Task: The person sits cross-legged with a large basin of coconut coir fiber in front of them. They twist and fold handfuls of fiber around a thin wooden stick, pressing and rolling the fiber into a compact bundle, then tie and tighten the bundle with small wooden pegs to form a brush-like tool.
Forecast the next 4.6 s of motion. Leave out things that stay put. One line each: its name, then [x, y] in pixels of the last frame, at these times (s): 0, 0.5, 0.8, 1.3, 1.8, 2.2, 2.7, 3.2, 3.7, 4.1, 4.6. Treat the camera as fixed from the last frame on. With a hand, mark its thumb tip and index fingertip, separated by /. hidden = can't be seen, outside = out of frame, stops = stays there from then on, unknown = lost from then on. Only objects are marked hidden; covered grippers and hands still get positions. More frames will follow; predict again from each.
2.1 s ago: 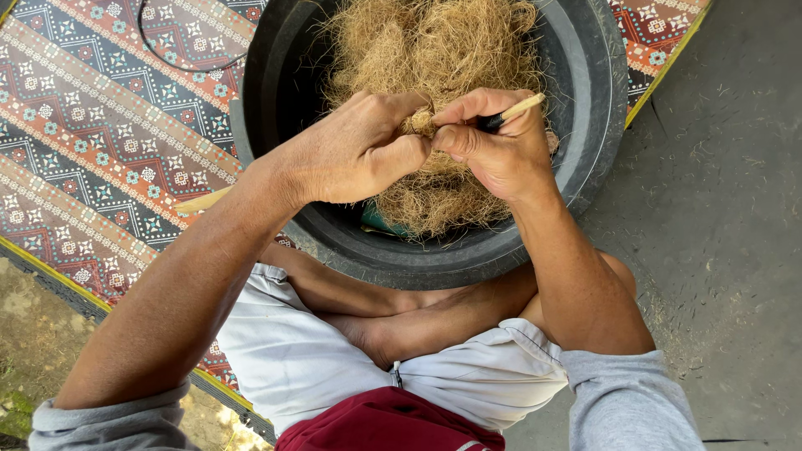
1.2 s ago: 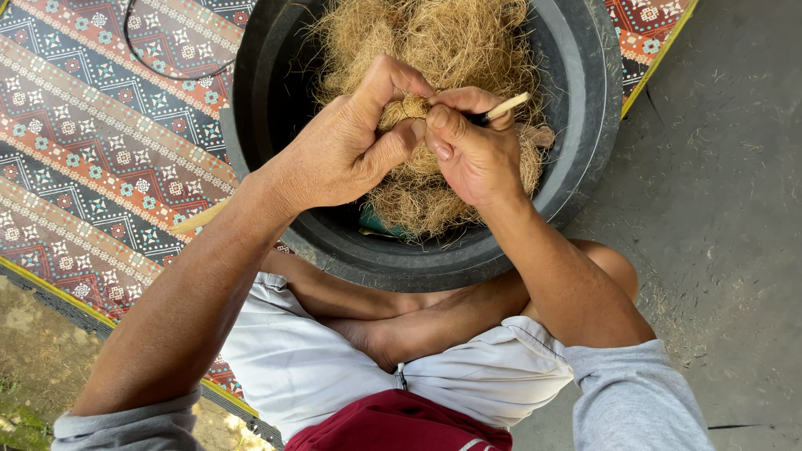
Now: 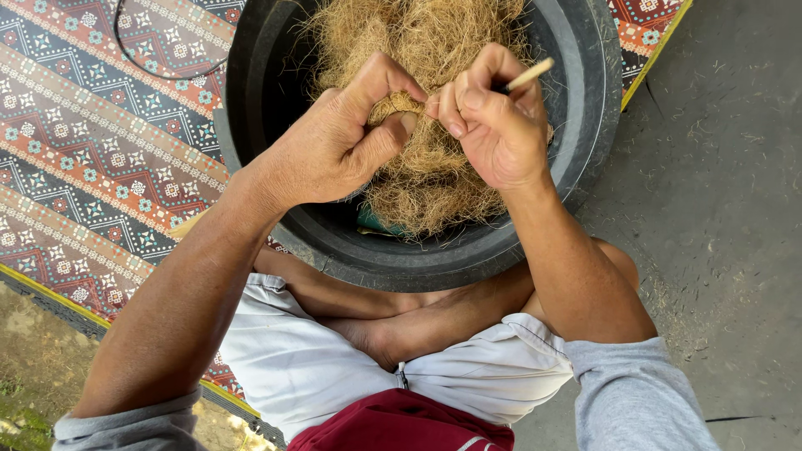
long bamboo stick with coir fiber head: [198, 220] [379, 93] [376, 80] [202, 199] [226, 190] [231, 190] [237, 192] [407, 127] [268, 210] [273, 195] [264, 191]
small wooden peg wound with black thread: [514, 84] [483, 139] [476, 186] [453, 215] [461, 205] [485, 154] [494, 88] [485, 98] [489, 111] [473, 111] [434, 167]
left hand: [405, 126]/[413, 101] [395, 110]/[403, 78] [389, 101]/[396, 69] [404, 119]/[400, 73] [418, 173]/[404, 137] [430, 196]/[418, 159] [436, 198]/[429, 155] [412, 159]/[367, 147] [397, 129]/[406, 110] [397, 102]/[407, 73] [372, 92]/[380, 65]
right hand: [467, 98]/[485, 101] [422, 122]/[452, 135] [432, 133]/[464, 169] [416, 155]/[448, 178] [439, 179]/[453, 181] [451, 158]/[479, 155] [464, 139]/[490, 121] [455, 122]/[455, 129] [450, 129]/[450, 121] [447, 111]/[453, 139] [398, 143]/[439, 166]

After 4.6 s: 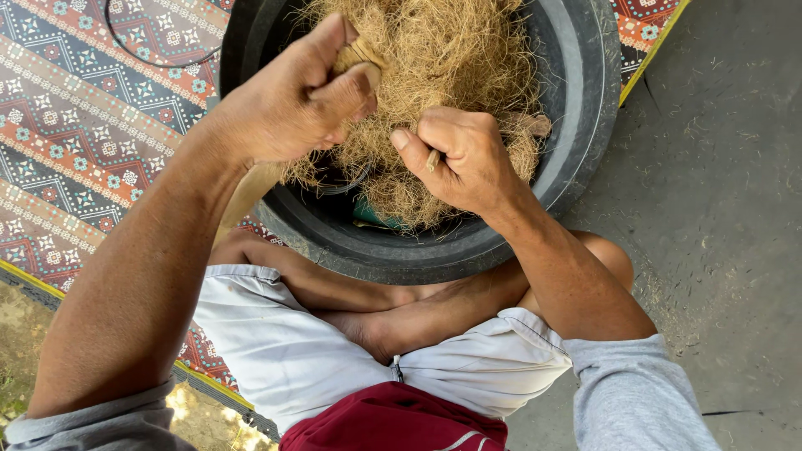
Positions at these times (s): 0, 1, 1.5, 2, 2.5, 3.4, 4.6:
long bamboo stick with coir fiber head: [261, 180] [199, 213] [199, 219] [149, 224] [255, 168] [209, 194] [285, 167]
small wooden peg wound with black thread: [434, 159] [451, 165] [453, 118] [485, 117] [449, 155] [456, 163] [472, 125]
left hand: [372, 80]/[380, 54] [409, 182]/[388, 157] [419, 212]/[411, 176] [425, 175]/[438, 137] [376, 92]/[401, 27] [398, 176]/[390, 159] [417, 116]/[393, 90]
right hand: [397, 134]/[439, 158] [418, 160]/[454, 158] [428, 165]/[458, 151] [448, 124]/[462, 148] [409, 136]/[444, 168] [422, 169]/[466, 166] [445, 128]/[453, 128]

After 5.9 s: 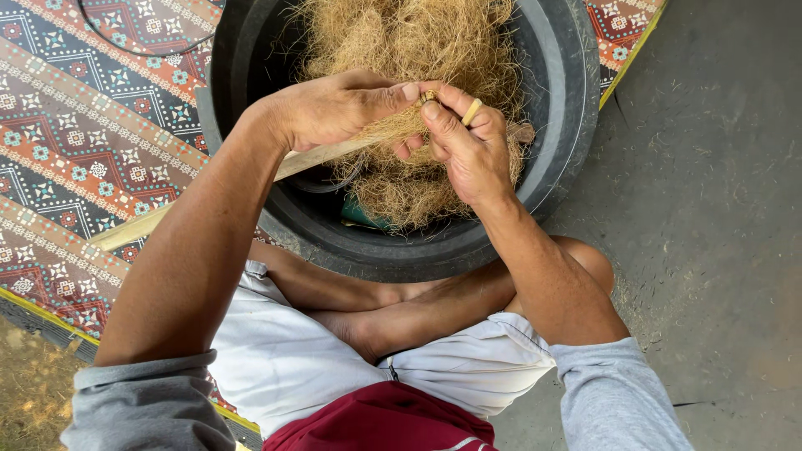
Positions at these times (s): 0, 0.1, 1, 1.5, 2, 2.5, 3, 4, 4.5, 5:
long bamboo stick with coir fiber head: [301, 160] [301, 164] [306, 175] [300, 175] [305, 178] [301, 183] [299, 177] [291, 167] [148, 266] [171, 242]
small wooden peg wound with black thread: [470, 114] [466, 115] [476, 108] [466, 113] [471, 118] [470, 120] [449, 148] [420, 173] [411, 196] [416, 212]
left hand: [413, 94]/[420, 127] [412, 98]/[410, 133] [418, 128]/[406, 139] [411, 119]/[397, 133] [414, 124]/[403, 127] [423, 144]/[426, 125] [412, 126]/[407, 133] [398, 100]/[387, 108] [396, 106]/[384, 108] [405, 119]/[389, 127]
right hand: [431, 108]/[416, 87] [427, 111]/[414, 89] [464, 99]/[450, 101] [430, 138]/[453, 125] [421, 130]/[446, 127] [426, 127]/[455, 135] [419, 134]/[446, 157] [392, 159]/[425, 170] [405, 176]/[429, 183] [422, 191]/[432, 191]

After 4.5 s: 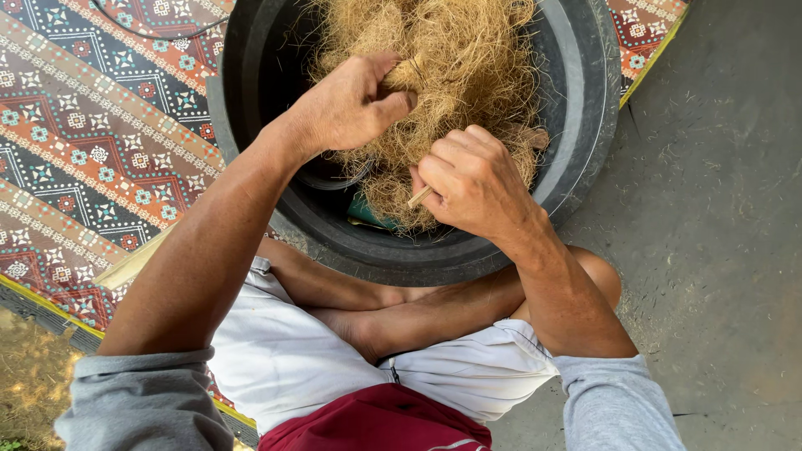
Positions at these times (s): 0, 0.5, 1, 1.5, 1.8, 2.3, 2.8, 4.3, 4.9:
long bamboo stick with coir fiber head: [150, 253] [174, 230] [222, 200] [237, 194] [266, 198] [261, 205] [202, 215] [260, 172] [242, 177]
small wooden peg wound with black thread: [421, 194] [426, 211] [486, 186] [503, 123] [505, 114] [498, 120] [471, 125] [419, 180] [411, 187]
left hand: [410, 101]/[397, 102] [418, 114]/[400, 122] [434, 185]/[423, 181] [426, 199]/[422, 180] [445, 172]/[427, 151] [431, 183]/[427, 172] [418, 149]/[415, 103] [400, 109]/[386, 74] [401, 117]/[391, 90]
right hand: [416, 173]/[440, 182] [432, 190]/[444, 191] [452, 159]/[493, 173] [454, 144]/[506, 145] [456, 131]/[498, 141] [451, 140]/[495, 151] [438, 135]/[462, 158] [408, 163]/[441, 177] [414, 176]/[432, 180]

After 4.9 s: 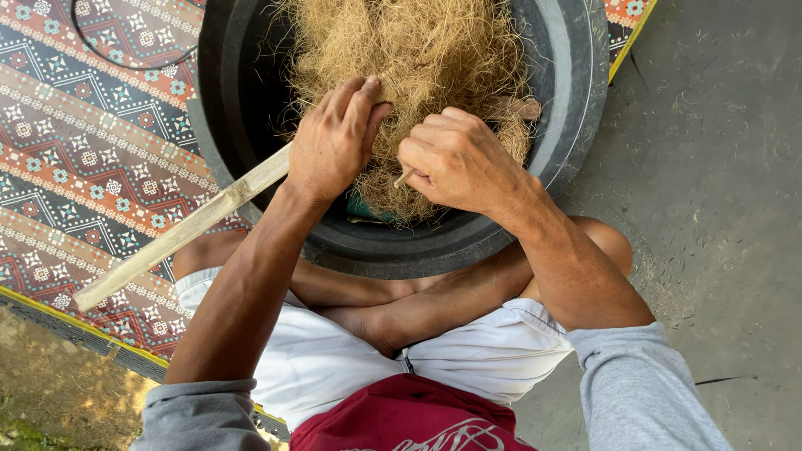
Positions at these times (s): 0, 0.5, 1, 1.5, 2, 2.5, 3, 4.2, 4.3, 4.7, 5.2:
long bamboo stick with coir fiber head: [241, 190] [242, 208] [240, 208] [238, 210] [257, 195] [246, 198] [224, 215] [284, 169] [286, 169] [287, 179] [313, 174]
small wooden peg wound with black thread: [405, 177] [417, 192] [485, 123] [489, 97] [445, 132] [434, 154] [430, 178] [477, 80] [476, 75] [465, 69] [469, 69]
left hand: [387, 107]/[373, 82] [402, 136]/[390, 113] [435, 196]/[428, 168] [429, 196]/[430, 163] [396, 104]/[380, 72] [402, 96]/[392, 70] [390, 118]/[402, 104] [426, 108]/[418, 83] [426, 104]/[420, 81] [423, 116]/[401, 57] [433, 71]/[442, 87]
right hand: [407, 166]/[424, 167] [419, 169]/[427, 169] [437, 133]/[490, 127] [446, 128]/[497, 120] [405, 125]/[444, 139] [409, 147]/[443, 148] [433, 150]/[446, 160] [445, 96]/[462, 107] [438, 90]/[454, 100] [431, 70]/[421, 58] [439, 74]/[423, 58]

